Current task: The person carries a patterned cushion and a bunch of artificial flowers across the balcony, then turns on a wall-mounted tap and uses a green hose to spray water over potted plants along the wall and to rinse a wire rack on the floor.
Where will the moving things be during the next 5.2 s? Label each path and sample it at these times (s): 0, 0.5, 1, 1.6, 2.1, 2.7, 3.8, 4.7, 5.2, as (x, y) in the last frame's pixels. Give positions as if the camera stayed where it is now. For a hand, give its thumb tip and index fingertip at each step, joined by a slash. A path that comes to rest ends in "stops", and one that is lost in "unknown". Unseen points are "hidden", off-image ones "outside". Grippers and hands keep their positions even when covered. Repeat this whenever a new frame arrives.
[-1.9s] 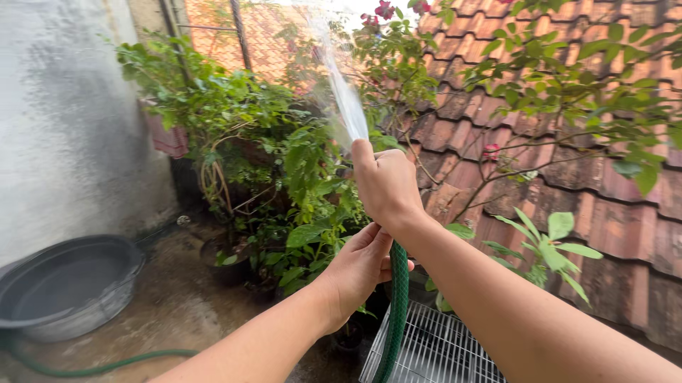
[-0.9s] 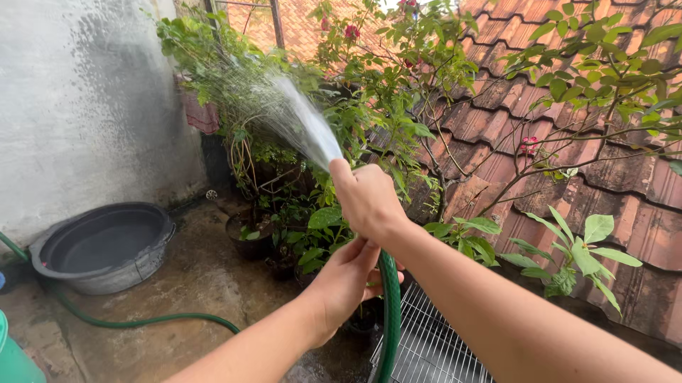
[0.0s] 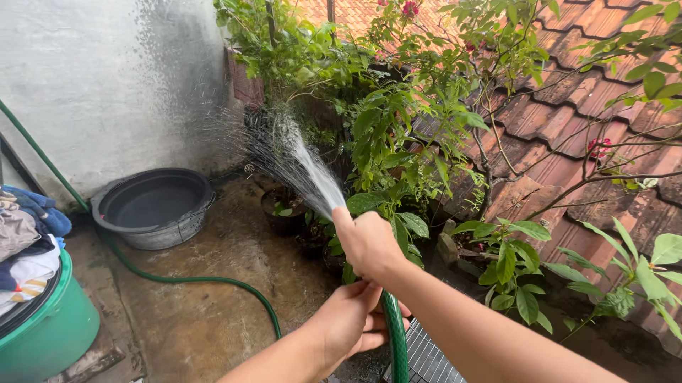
green garden hose: (396, 335) (400, 358) outside (406, 373) outside outside outside outside outside
left hand: (377, 270)/(400, 296) (380, 297)/(404, 324) (380, 326)/(402, 350) (389, 312)/(411, 337) (396, 353)/outside (449, 342)/(468, 377) outside outside outside
right hand: (340, 199)/(352, 244) (346, 231)/(357, 274) (343, 267)/(356, 309) (360, 242)/(369, 284) (362, 290)/(373, 333) (430, 265)/(429, 312) outside outside (530, 361)/outside

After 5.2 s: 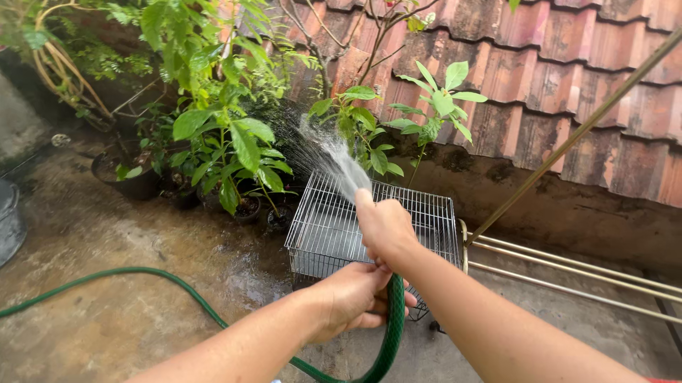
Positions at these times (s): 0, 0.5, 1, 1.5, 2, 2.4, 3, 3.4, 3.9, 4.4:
green garden hose: (395, 316) (408, 309) (424, 326) (410, 334) (425, 323) (434, 302) (434, 304) (434, 320) (411, 312) (398, 335)
left hand: (390, 253)/(407, 284) (417, 243)/(423, 283) (436, 260)/(438, 304) (412, 272)/(420, 312) (436, 262)/(441, 300) (447, 246)/(459, 277) (451, 244)/(460, 278) (443, 259)/(448, 294) (414, 256)/(423, 287) (395, 281)/(411, 310)
right hand: (366, 182)/(367, 224) (402, 185)/(396, 223) (433, 201)/(422, 237) (400, 218)/(395, 252) (428, 195)/(419, 235) (447, 166)/(435, 213) (456, 163)/(441, 209) (436, 186)/(426, 231) (402, 188)/(398, 231) (372, 211)/(374, 252)

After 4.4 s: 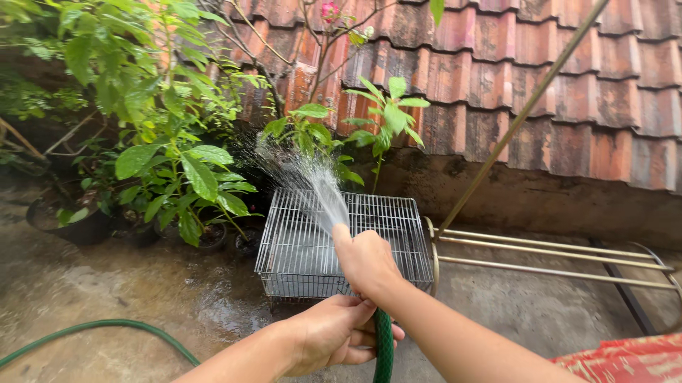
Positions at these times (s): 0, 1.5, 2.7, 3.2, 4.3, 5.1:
green garden hose: (385, 346) (408, 254) (457, 190) (461, 188) (440, 190) (436, 206)
left hand: (375, 291)/(393, 318) (402, 211)/(408, 225) (466, 123)/(476, 144) (474, 121)/(482, 146) (456, 69)/(475, 110) (416, 104)/(447, 144)
right hand: (342, 226)/(350, 266) (385, 124)/(385, 171) outside/(456, 67) outside/(477, 65) outside/(455, 39) (424, 25)/(405, 89)

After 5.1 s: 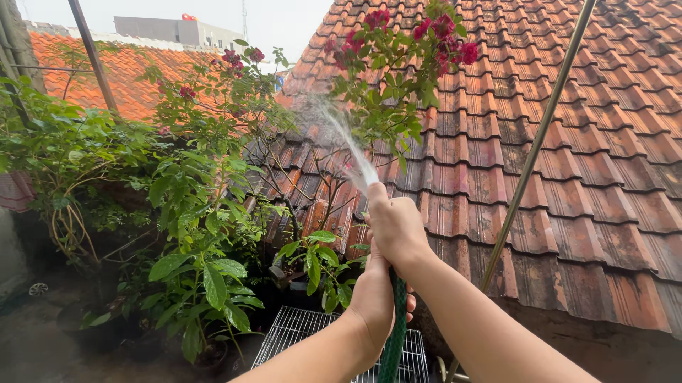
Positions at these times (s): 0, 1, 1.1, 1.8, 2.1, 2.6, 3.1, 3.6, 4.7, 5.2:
green garden hose: (397, 322) (399, 296) (396, 296) (397, 311) (405, 297) (401, 304) (369, 331) (330, 305) (300, 315) (300, 301)
left hand: (375, 234)/(406, 267) (394, 211)/(420, 240) (388, 208)/(414, 235) (395, 221)/(418, 256) (407, 205)/(428, 240) (397, 216)/(421, 252) (343, 243)/(380, 273) (300, 223)/(337, 249) (263, 228)/(304, 253) (273, 213)/(310, 239)
right hand: (378, 183)/(372, 223) (415, 151)/(397, 193) (404, 149)/(387, 191) (415, 167)/(397, 205) (433, 151)/(410, 187) (419, 162)/(399, 201) (346, 195)/(344, 234) (296, 175)/(299, 216) (256, 180)/(264, 221) (275, 159)/(274, 204)

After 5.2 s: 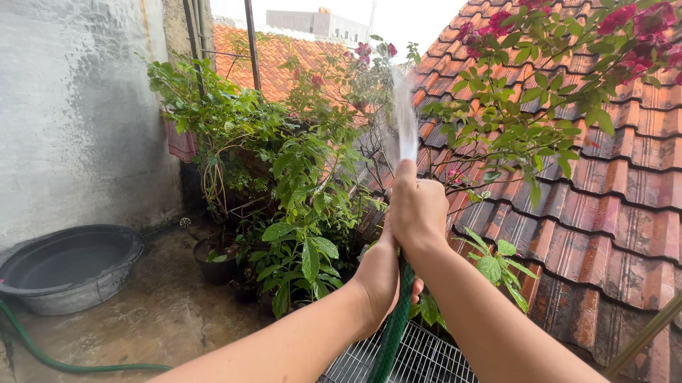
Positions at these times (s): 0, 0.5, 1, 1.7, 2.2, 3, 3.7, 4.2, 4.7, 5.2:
green garden hose: (402, 306) (408, 315) (409, 315) (409, 319) (412, 321) (397, 353) outside outside outside outside
left hand: (392, 215)/(423, 249) (378, 224)/(413, 254) (383, 224)/(420, 262) (382, 227)/(420, 263) (389, 226)/(426, 261) (384, 246)/(421, 292) (412, 295)/(461, 332) (448, 300)/(494, 347) (428, 367)/outside outside
right hand: (406, 164)/(393, 205) (384, 179)/(377, 216) (389, 180)/(379, 214) (388, 178)/(381, 218) (391, 183)/(386, 221) (394, 197)/(386, 237) (410, 236)/(404, 278) (468, 230)/(442, 281) (424, 293)/(415, 338) (405, 356)/outside

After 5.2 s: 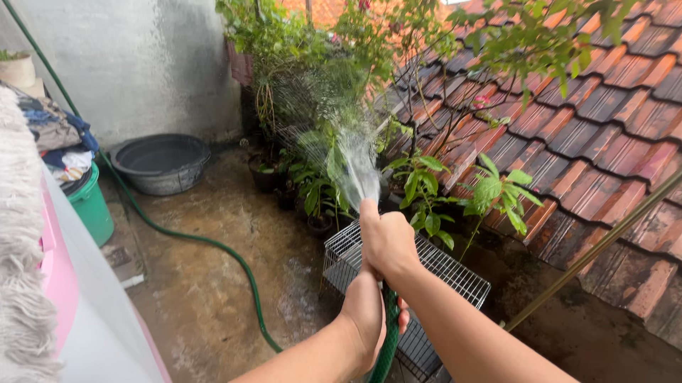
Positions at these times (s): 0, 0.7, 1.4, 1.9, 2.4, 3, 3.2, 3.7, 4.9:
green garden hose: (391, 330) (389, 326) (368, 340) (351, 310) (339, 279) (342, 280) (355, 277) (349, 289) (354, 260)
left hand: (376, 251)/(400, 282) (372, 246)/(399, 275) (352, 269)/(371, 294) (338, 256)/(351, 271) (321, 227)/(338, 235) (338, 229)/(347, 243) (350, 225)/(359, 242) (345, 236)/(354, 251) (327, 180)/(362, 199)
right hand: (369, 198)/(370, 236) (367, 198)/(368, 236) (344, 225)/(345, 262) (329, 217)/(330, 251) (309, 195)/(316, 226) (334, 194)/(335, 227) (349, 194)/(350, 226) (341, 211)/(343, 243) (345, 166)/(349, 199)

